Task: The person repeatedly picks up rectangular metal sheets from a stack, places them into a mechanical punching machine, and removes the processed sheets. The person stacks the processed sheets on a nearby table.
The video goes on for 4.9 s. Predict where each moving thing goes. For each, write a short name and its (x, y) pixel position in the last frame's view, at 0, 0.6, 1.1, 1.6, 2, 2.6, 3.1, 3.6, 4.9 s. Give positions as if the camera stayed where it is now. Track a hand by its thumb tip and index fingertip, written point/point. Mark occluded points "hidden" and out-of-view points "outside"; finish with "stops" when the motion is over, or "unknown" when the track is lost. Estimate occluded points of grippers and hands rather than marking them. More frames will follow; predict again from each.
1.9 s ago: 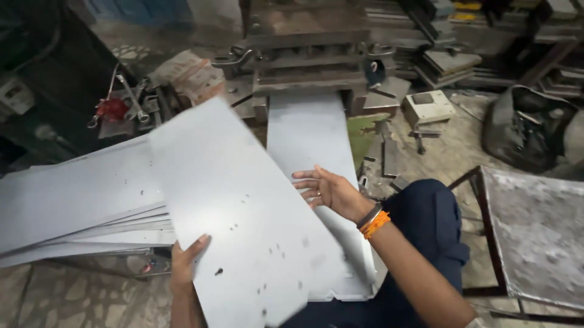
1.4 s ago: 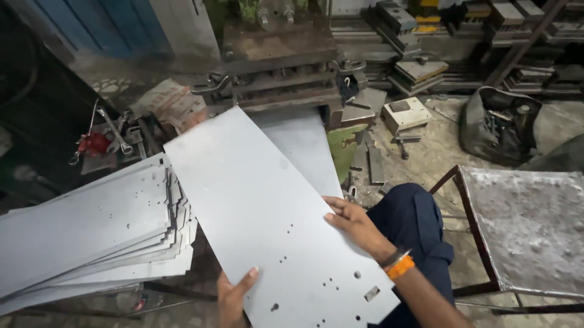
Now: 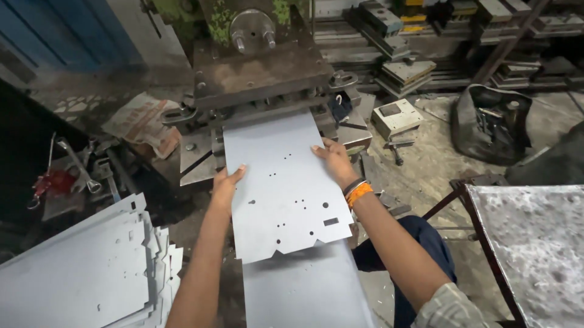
perforated rectangular metal sheet: (277, 164) (278, 167) (278, 166) (277, 166) (297, 247) (304, 268) (298, 276) stops
perforated rectangular metal sheet: (64, 278) (64, 278) (64, 278) (64, 278) (64, 278) (64, 278) (64, 278) (51, 296) (307, 250)
left hand: (244, 168)/(244, 164) (244, 170)/(244, 165) (244, 170)/(245, 166) (243, 167)/(243, 162) (262, 290)/(253, 269) (269, 321)/(263, 299) (172, 280)/(149, 272) (168, 263)/(144, 258) (276, 273)/(273, 253)
right hand: (313, 148)/(310, 142) (311, 149)/(309, 144) (312, 151)/(312, 147) (309, 149)/(313, 138) (348, 268)/(345, 237) (357, 300)/(354, 267) (263, 244)/(258, 229) (191, 245)/(193, 249) (353, 241)/(347, 219)

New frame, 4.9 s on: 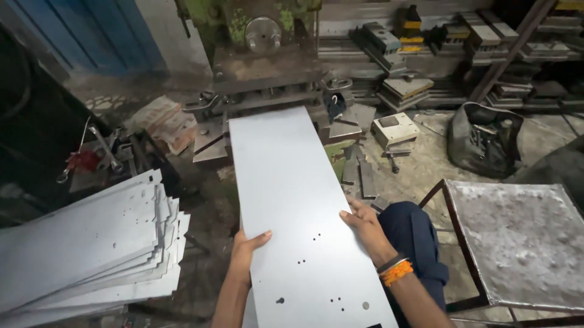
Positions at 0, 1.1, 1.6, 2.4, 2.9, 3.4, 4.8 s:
perforated rectangular metal sheet: (299, 223) (281, 150) (282, 149) (282, 151) (291, 207) (297, 229) (286, 251)
left hand: (269, 235)/(269, 221) (254, 143)/(253, 143) (254, 141)/(254, 142) (253, 142)/(251, 144) (257, 223)/(257, 215) (262, 247)/(259, 236) (174, 230)/(154, 225)
right hand: (341, 214)/(337, 197) (311, 131)/(311, 126) (312, 130)/(311, 126) (310, 130)/(312, 125) (328, 210)/(329, 191) (335, 231)/(332, 212) (193, 232)/(197, 237)

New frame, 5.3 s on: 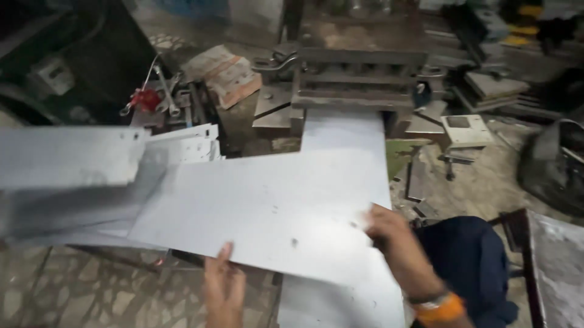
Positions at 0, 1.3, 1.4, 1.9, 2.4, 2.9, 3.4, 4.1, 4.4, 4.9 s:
perforated rectangular metal sheet: (255, 211) (377, 206) (380, 208) (354, 171) (345, 140) (344, 142) stops
left hand: (227, 260)/(223, 242) (323, 206)/(330, 194) (326, 207)/(327, 191) (319, 171)/(320, 163) (317, 132)/(316, 131) stops
right hand: (368, 223)/(368, 235) (428, 217)/(420, 201) (430, 219)/(424, 205) (400, 170)/(394, 160) (383, 131)/(379, 128) stops

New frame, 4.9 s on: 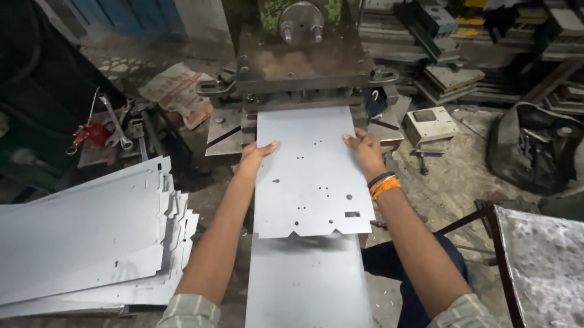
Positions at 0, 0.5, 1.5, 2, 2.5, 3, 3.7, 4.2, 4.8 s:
perforated rectangular metal sheet: (308, 153) (311, 151) (314, 234) (306, 226) stops
perforated rectangular metal sheet: hidden hidden hidden hidden hidden (18, 263) (92, 259) (175, 292) (319, 281)
left hand: (275, 145)/(276, 143) (279, 142)/(278, 139) (276, 264)/(274, 247) (210, 240)/(193, 230) (209, 256)/(213, 255) (134, 215)/(139, 217) (140, 280)/(102, 302) (133, 323)/(125, 299) (278, 286)/(278, 265)
right hand: (344, 137)/(342, 132) (347, 135)/(346, 130) (360, 254)/(358, 234) (275, 224)/(272, 209) (213, 227)/(211, 224) (209, 210)/(209, 212) (204, 226)/(206, 223) (301, 215)/(282, 231) (369, 253)/(364, 224)

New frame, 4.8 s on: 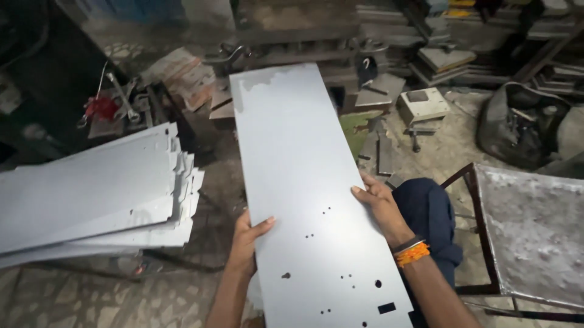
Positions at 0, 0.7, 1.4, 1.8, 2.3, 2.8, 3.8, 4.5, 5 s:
perforated rectangular metal sheet: (306, 191) (300, 113) (302, 114) (302, 116) (302, 116) (302, 118) (291, 212) (300, 224) (300, 224)
perforated rectangular metal sheet: (82, 193) (82, 193) (82, 193) (82, 193) (82, 193) (82, 193) (82, 193) (80, 200) (127, 213)
left hand: (272, 219)/(271, 205) (271, 113)/(269, 109) (275, 114)/(273, 107) (274, 115)/(272, 107) (274, 113)/(273, 109) (273, 109)/(273, 107) (224, 212)/(208, 196) (173, 197)/(144, 190) (117, 237)/(107, 231)
right hand: (353, 191)/(350, 171) (333, 104)/(332, 99) (335, 101)/(336, 96) (334, 103)/(333, 99) (335, 101)/(334, 97) (334, 101)/(340, 95) (329, 203)/(333, 182) (193, 191)/(194, 192) (192, 211)/(194, 211)

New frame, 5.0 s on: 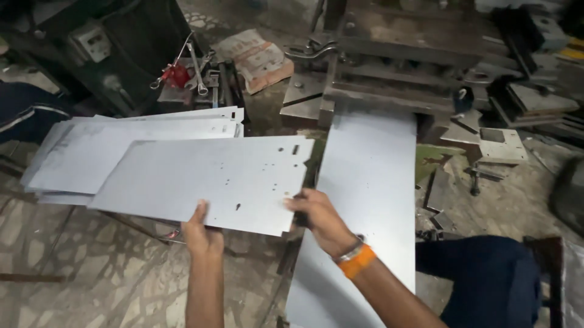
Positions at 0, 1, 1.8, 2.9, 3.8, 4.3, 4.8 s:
perforated rectangular metal sheet: (210, 180) (385, 201) (381, 139) (379, 141) (381, 138) (383, 137) (378, 172)
left hand: (204, 203)/(193, 194) (369, 215)/(368, 203) (374, 118)/(369, 115) (370, 119)/(365, 115) (369, 119)/(366, 116) (370, 114)/(366, 112) (349, 175)/(343, 163)
right hand: (287, 201)/(285, 201) (457, 210)/(453, 194) (444, 124)/(441, 117) (438, 127)/(437, 119) (438, 125)/(435, 119) (435, 123)/(435, 117) (437, 186)/(438, 169)

